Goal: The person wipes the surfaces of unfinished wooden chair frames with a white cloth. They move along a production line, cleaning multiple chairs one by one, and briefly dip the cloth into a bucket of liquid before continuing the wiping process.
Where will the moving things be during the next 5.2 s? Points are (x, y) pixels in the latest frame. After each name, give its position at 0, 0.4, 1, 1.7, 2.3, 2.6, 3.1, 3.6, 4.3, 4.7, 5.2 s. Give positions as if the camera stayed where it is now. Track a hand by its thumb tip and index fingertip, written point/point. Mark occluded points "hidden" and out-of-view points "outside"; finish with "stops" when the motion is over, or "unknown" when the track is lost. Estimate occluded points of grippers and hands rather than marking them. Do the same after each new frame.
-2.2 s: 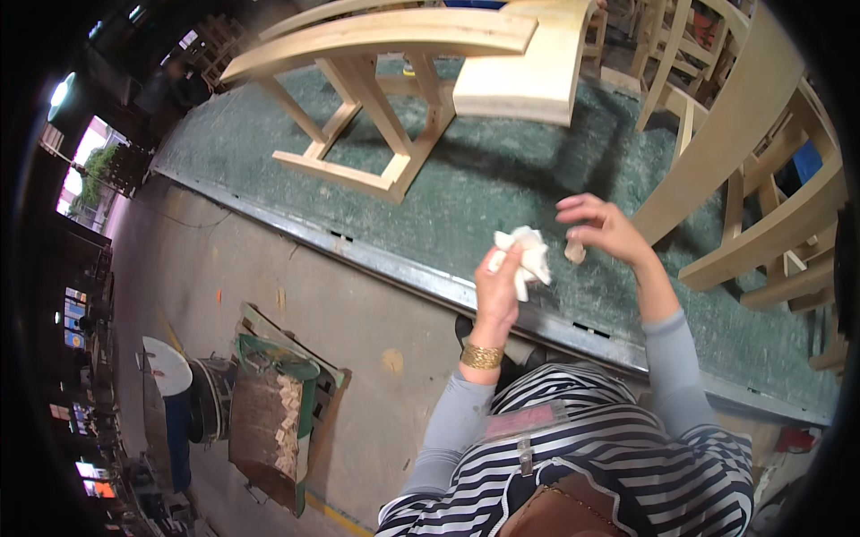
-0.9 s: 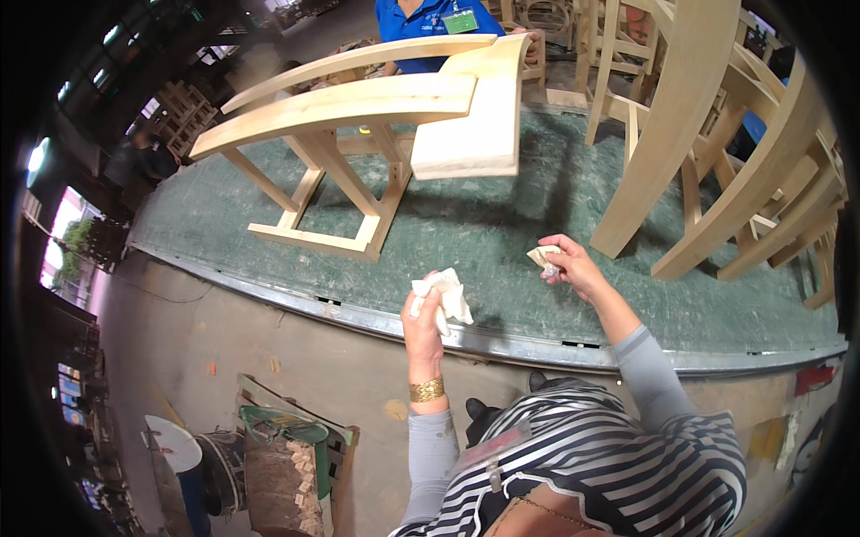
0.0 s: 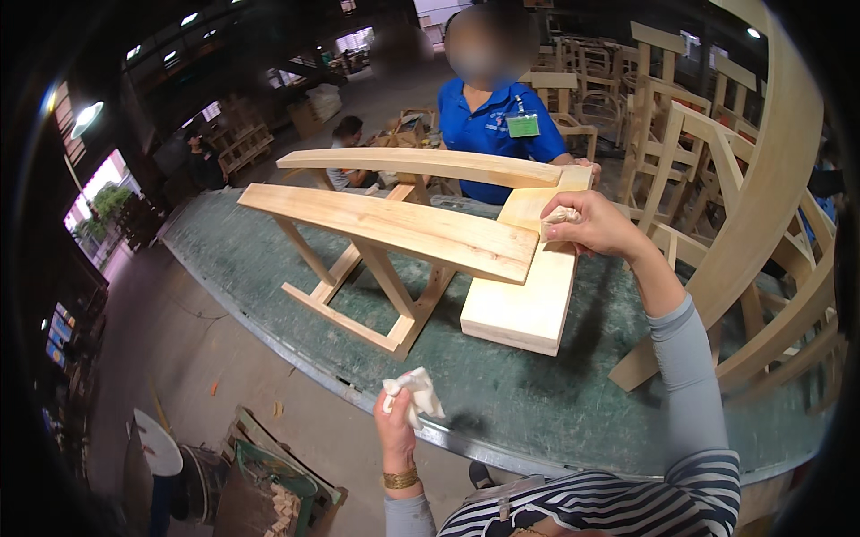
bunch of white cloths: (414, 393) (410, 367) (405, 360) (406, 363) (396, 347) (398, 351) (394, 341) (395, 345) (487, 378) (482, 371) (462, 363)
small beige wad: (560, 217) (556, 218) (549, 247) (562, 220) (611, 171) (580, 159) (573, 160) (586, 145) (593, 418) stops
single white cloth: hidden hidden hidden hidden hidden hidden hidden hidden hidden (481, 388) (549, 399)
left hand: (405, 390)/(404, 377) (402, 362)/(403, 350) (394, 353)/(398, 339) (397, 355)/(400, 342) (387, 341)/(386, 330) (386, 345)/(385, 335) (383, 333)/(381, 326) (382, 339)/(382, 331) (476, 368)/(480, 360) (469, 365)/(477, 357) (442, 363)/(448, 352)
right hand: (550, 234)/(548, 226) (544, 238)/(549, 227) (547, 255)/(546, 245) (551, 235)/(557, 223) (595, 180)/(596, 169) (570, 175)/(572, 167) (568, 177)/(566, 169) (575, 155)/(579, 149) (570, 362)/(569, 358) (484, 409)/(488, 398) (569, 383)/(561, 370)

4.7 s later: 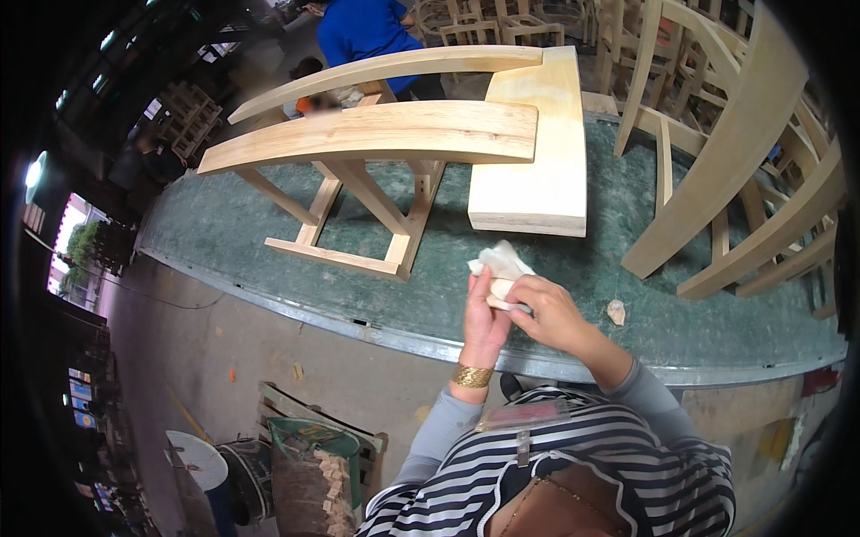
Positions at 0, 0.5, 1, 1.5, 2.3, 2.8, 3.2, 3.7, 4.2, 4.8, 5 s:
bunch of white cloths: (500, 271) (474, 268) (464, 273) (436, 271) (424, 273) (425, 270) (430, 261) (417, 272) (414, 272) (400, 294) (407, 293)
single white cloth: (503, 290) (583, 289) (613, 70) (573, 74) (555, 33) (570, 66) (560, 55) (557, 68) (569, 62) (529, 57) (539, 61)
left hand: (483, 268)/(489, 258) (453, 272)/(456, 260) (443, 273)/(449, 260) (420, 272)/(419, 262) (407, 275)/(411, 265) (408, 271)/(409, 263) (416, 262)/(416, 255) (400, 273)/(402, 265) (396, 274)/(396, 265) (381, 299)/(384, 290) (387, 300)/(388, 289)
right hand: (511, 312)/(513, 299) (601, 268)/(589, 255) (591, 45)/(585, 26) (545, 70)/(547, 62) (538, 18)/(532, 11) (544, 67)/(549, 64) (543, 52)/(548, 47) (534, 65)/(543, 59) (545, 69)/(548, 62) (508, 61)/(515, 56) (526, 58)/(530, 53)

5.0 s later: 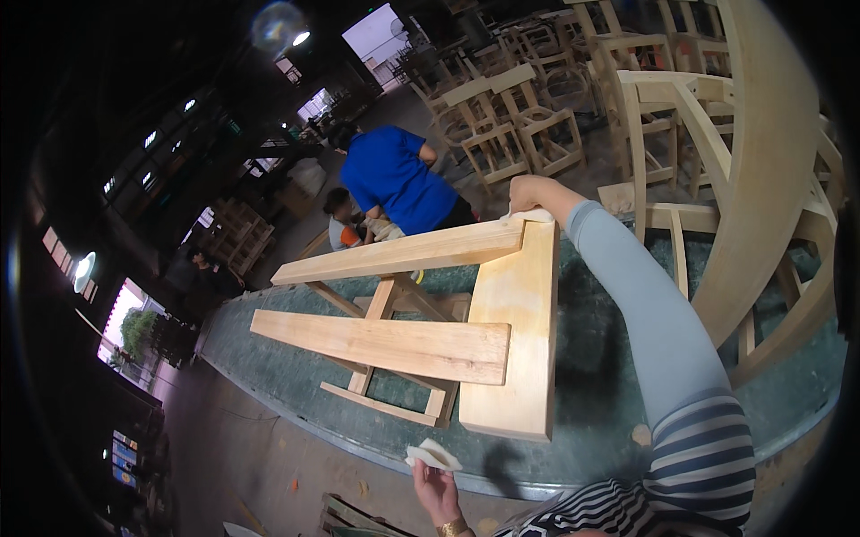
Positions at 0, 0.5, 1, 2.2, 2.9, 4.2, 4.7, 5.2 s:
bunch of white cloths: (434, 455) (433, 470) (383, 426) (500, 498) (498, 508) (438, 480) (431, 476) (425, 478)
single white cloth: (529, 215) (537, 231) (550, 330) (542, 457) (582, 383) (531, 293) (539, 303) (517, 284)
left hand: (417, 462)/(419, 452) (417, 475)/(420, 465) (366, 424)/(373, 415) (484, 491)/(501, 475) (486, 507)/(494, 486) (426, 477)/(436, 463) (420, 473)/(429, 459) (411, 475)/(420, 460)
right hand: (515, 218)/(520, 207) (526, 219)/(529, 215) (535, 304)/(550, 286) (552, 454)/(561, 442) (583, 389)/(597, 356) (537, 296)/(542, 293) (532, 299)/(542, 294) (525, 311)/(517, 290)

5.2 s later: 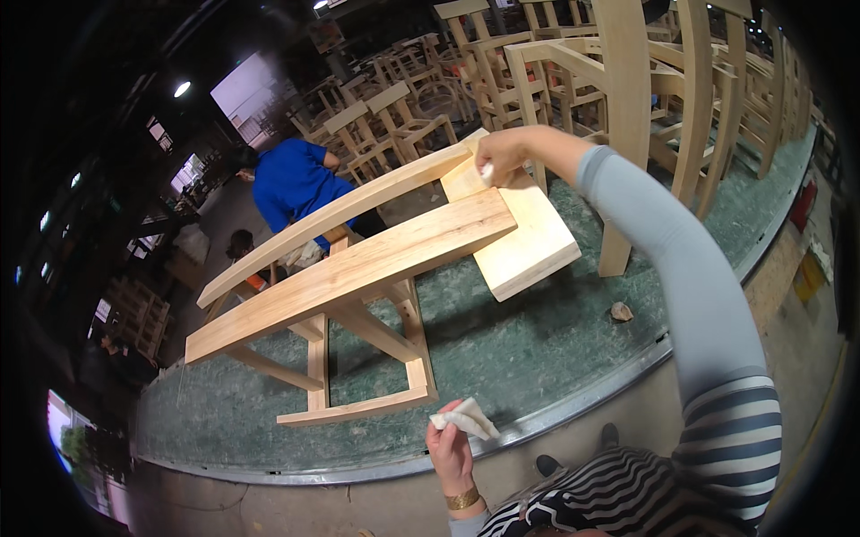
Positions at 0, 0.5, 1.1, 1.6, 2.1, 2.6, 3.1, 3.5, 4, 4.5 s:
bunch of white cloths: (465, 420) (467, 423) (471, 415) (464, 429) (475, 437) (487, 448) (519, 430) (476, 429) (470, 431) (482, 441)
single white cloth: (486, 172) (476, 182) (519, 215) (517, 186) (533, 184) (546, 390) (518, 396) (471, 418) (466, 419) (479, 429)
left hand: (450, 424)/(448, 405) (450, 428)/(449, 413) (456, 419)/(455, 402) (451, 435)/(448, 419) (464, 441)/(460, 427) (472, 450)/(473, 440) (510, 434)/(513, 425) (465, 431)/(466, 421) (458, 429)/(461, 422) (472, 436)/(473, 432)
right hand: (501, 189)/(485, 181) (491, 186)/(476, 190) (538, 220)/(530, 218) (517, 194)/(511, 182) (535, 194)/(542, 182) (549, 393)/(546, 382) (524, 400)/(520, 391) (482, 417)/(480, 413) (477, 420)/(473, 416) (491, 423)/(491, 424)

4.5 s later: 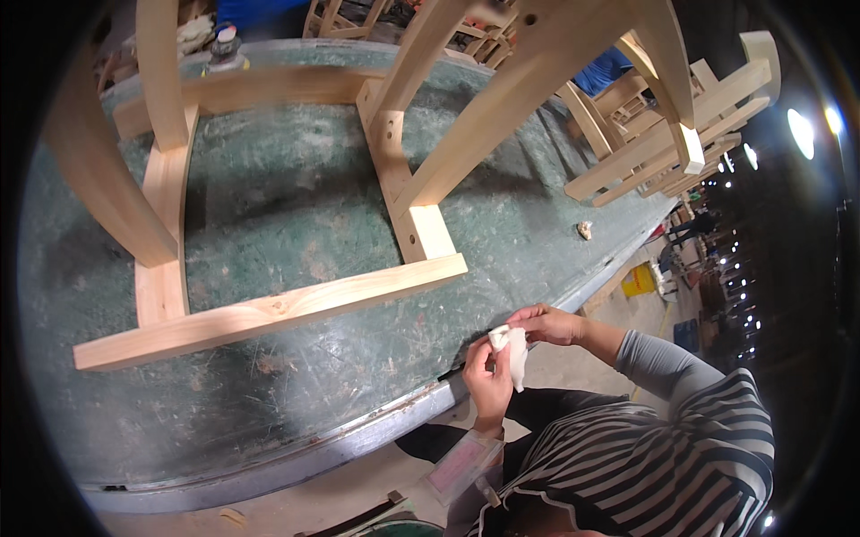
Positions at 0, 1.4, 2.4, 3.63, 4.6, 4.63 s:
bunch of white cloths: (511, 350) (615, 280) (669, 264) (669, 256) hidden hidden
small beige wad: (585, 230) (632, 317) (680, 309) hidden hidden hidden
left hand: (506, 345)/(502, 338) (614, 271)/(613, 274) (670, 259)/(668, 260) (669, 255)/(669, 255) (654, 277)/(652, 276) (652, 276)/(651, 275)
right hand: (514, 324)/(504, 328) (631, 311)/(627, 309) (679, 310)/(677, 307) (648, 296)/(644, 300) (647, 309)/(643, 312) (647, 308)/(643, 312)

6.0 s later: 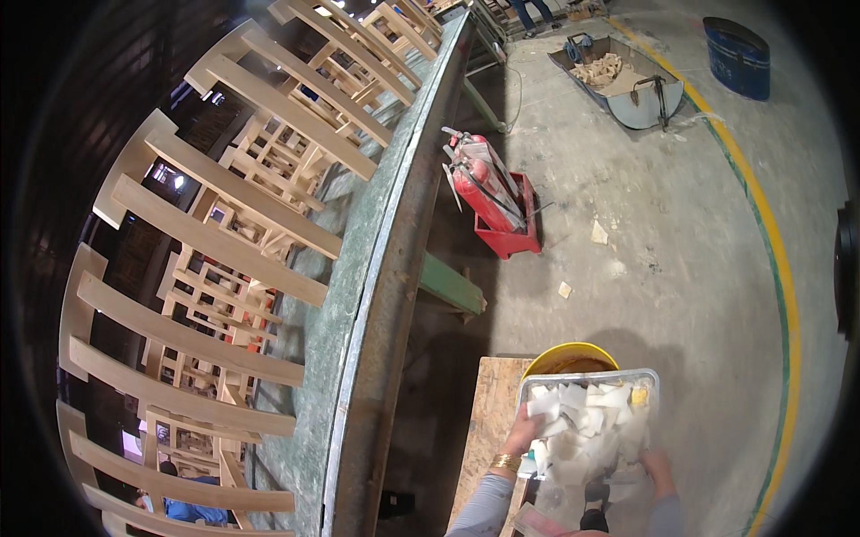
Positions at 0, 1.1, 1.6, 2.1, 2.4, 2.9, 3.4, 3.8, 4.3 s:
small beige wad: hidden (569, 513) outside outside outside outside hidden hidden hidden
metal tray of white cloths: (589, 427) (569, 429) (569, 429) hidden hidden hidden hidden hidden hidden
left hand: (547, 415)/(545, 400) outside unknown
right hand: (640, 461)/(646, 454) (572, 511)/(573, 500) outside outside outside outside unknown

